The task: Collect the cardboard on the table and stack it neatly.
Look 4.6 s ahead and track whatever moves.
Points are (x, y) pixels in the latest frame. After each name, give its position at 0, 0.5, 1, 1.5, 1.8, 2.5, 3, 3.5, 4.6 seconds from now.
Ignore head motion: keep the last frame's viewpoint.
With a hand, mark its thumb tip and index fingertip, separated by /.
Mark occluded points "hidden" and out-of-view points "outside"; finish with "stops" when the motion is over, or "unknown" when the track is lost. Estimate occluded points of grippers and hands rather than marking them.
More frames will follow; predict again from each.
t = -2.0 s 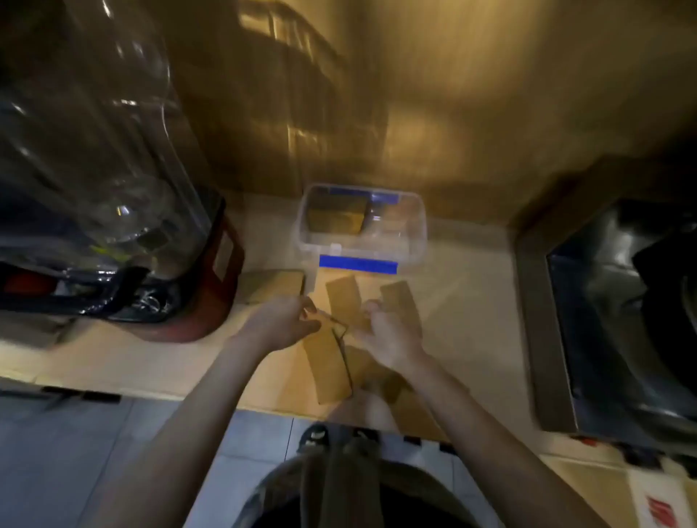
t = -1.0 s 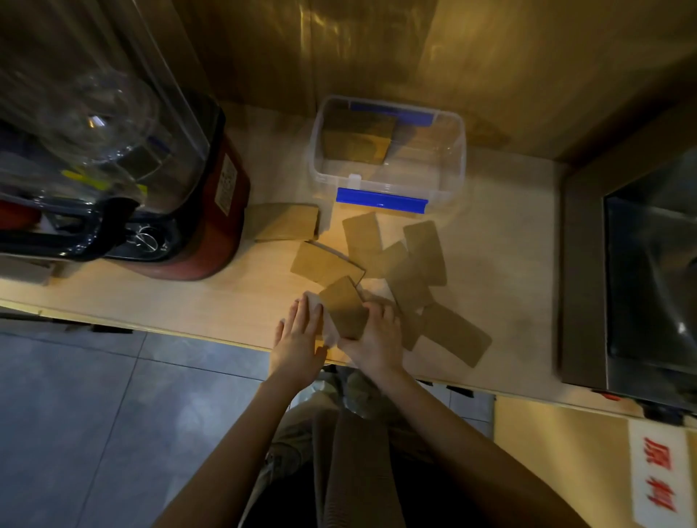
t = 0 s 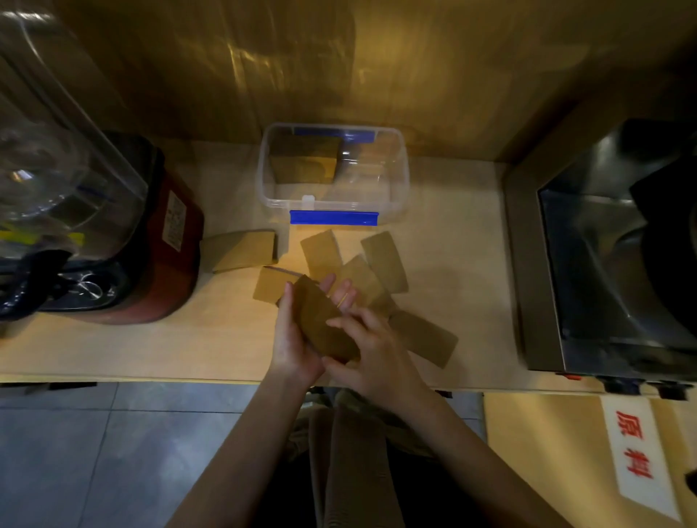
brown cardboard sleeve stack: (321, 320) (308, 334) (302, 341) (306, 346) (302, 350) (326, 332) (354, 342) (359, 347) (329, 339)
brown cardboard sleeve: (366, 285) (365, 282) (358, 286) (353, 322) (353, 324) hidden hidden hidden hidden
brown cardboard sleeve: (424, 337) (424, 337) (424, 337) (424, 337) (424, 337) (424, 337) (424, 337) (416, 334) (384, 265)
left hand: (291, 283)/(337, 276) (291, 294)/(323, 292) (285, 301)/(318, 301) (294, 305)/(324, 305) (289, 307)/(320, 308) (308, 300)/(345, 298) (344, 301)/(362, 309) (349, 302)/(369, 313) (312, 298)/(336, 303)
right hand: (324, 359)/(328, 322) (371, 301)/(381, 286) (357, 312)/(376, 285) (364, 356)/(373, 319) (364, 357)/(374, 321) (334, 364)/(344, 320) (381, 343)/(379, 330) (429, 357)/(429, 328) (376, 288)/(403, 273)

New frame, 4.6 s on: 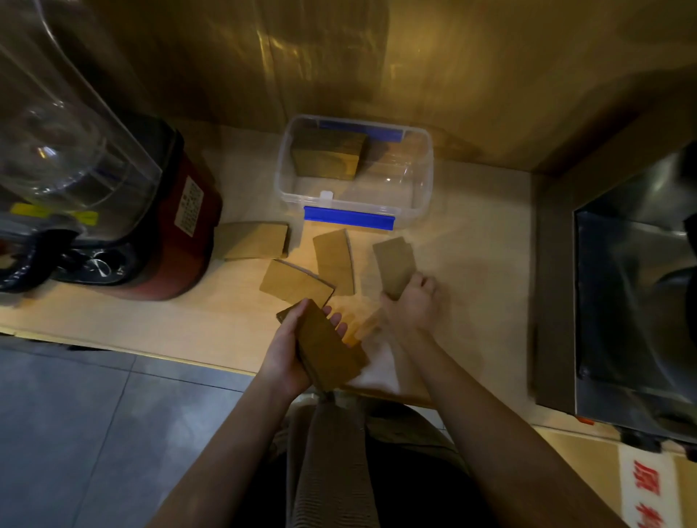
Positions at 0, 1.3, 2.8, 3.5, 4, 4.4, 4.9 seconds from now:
brown cardboard sleeve stack: (322, 345) (259, 356) (263, 336) (264, 331) (272, 334) (292, 324) (309, 313)
brown cardboard sleeve: (296, 284) (296, 284) (326, 268) (322, 273) (314, 278) hidden hidden
left hand: (311, 300)/(336, 307) (258, 324)/(271, 316) (249, 304)/(271, 299) (251, 300)/(275, 295) (251, 297)/(287, 295) (264, 301)/(312, 284) (301, 291)/(322, 267)
right hand: (383, 294)/(413, 283) (264, 375)/(273, 346) (316, 289)/(340, 261) (319, 303)/(347, 271) (313, 316)/(341, 264) (299, 367)/(316, 318) (348, 337)/(344, 332)

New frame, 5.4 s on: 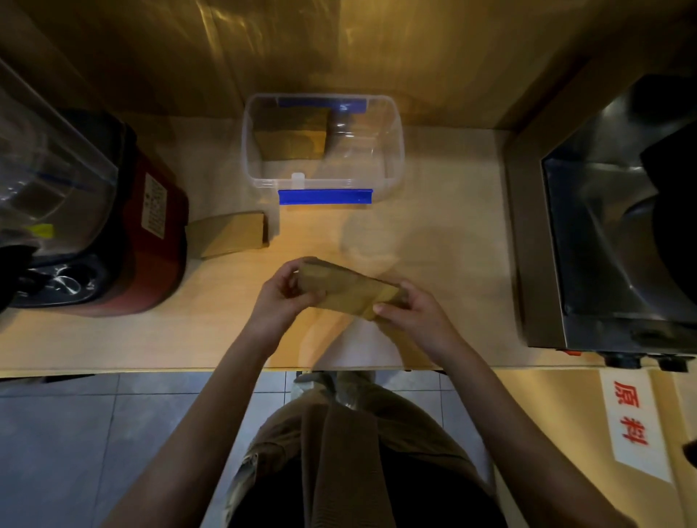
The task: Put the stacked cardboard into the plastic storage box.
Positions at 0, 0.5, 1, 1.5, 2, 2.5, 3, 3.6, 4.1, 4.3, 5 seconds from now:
brown cardboard sleeve stack: (346, 290) (346, 281) (348, 279) (336, 274) (237, 236) (230, 238) (229, 236) (251, 249) (320, 272) (337, 281) (339, 281)
small pile of cardboard sleeves: (227, 234) (227, 234) (227, 234) (227, 234) (227, 234) (227, 234) (227, 234) (243, 237) hidden hidden hidden
left hand: (323, 295)/(319, 262) (327, 301)/(314, 266) (327, 285)/(312, 260) (307, 277)/(300, 266) (202, 242)/(210, 256) (206, 245)/(196, 254) (212, 246)/(192, 252) (239, 260)/(219, 250) (303, 293)/(288, 262) (322, 298)/(301, 255) (336, 300)/(300, 257)
right hand: (374, 306)/(373, 287) (370, 293)/(386, 269) (374, 288)/(377, 266) (365, 274)/(367, 261) (268, 224)/(268, 222) (257, 226)/(257, 220) (256, 223)/(253, 214) (271, 241)/(266, 232) (343, 291)/(342, 257) (354, 302)/(362, 263) (353, 300)/(381, 257)

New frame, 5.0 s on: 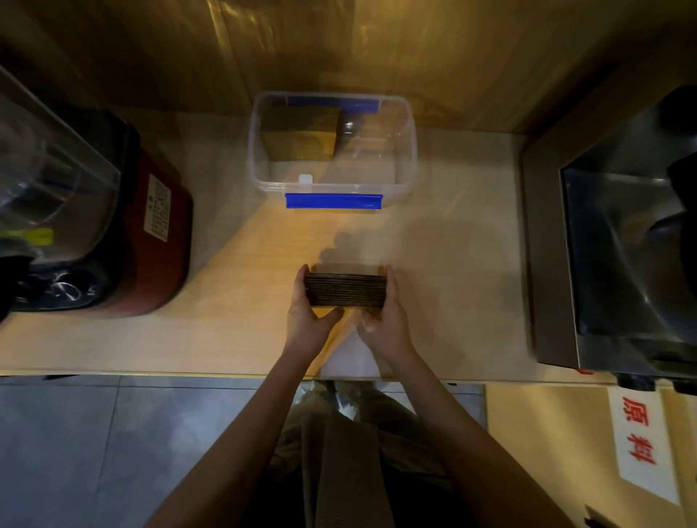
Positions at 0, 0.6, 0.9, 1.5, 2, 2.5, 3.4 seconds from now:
brown cardboard sleeve stack: (345, 290) (345, 290) (349, 285) (337, 235) (317, 133) (307, 160) (304, 153)
left hand: (342, 309)/(306, 264) (327, 307)/(306, 268) (325, 302)/(315, 269) (306, 253)/(301, 218) (286, 147)/(283, 107) (279, 168)/(271, 140) (280, 164)/(260, 120)
right hand: (359, 309)/(389, 265) (367, 303)/(381, 264) (367, 299)/(377, 268) (361, 256)/(361, 231) (337, 155)/(342, 125) (318, 172)/(327, 146) (336, 132)/(317, 138)

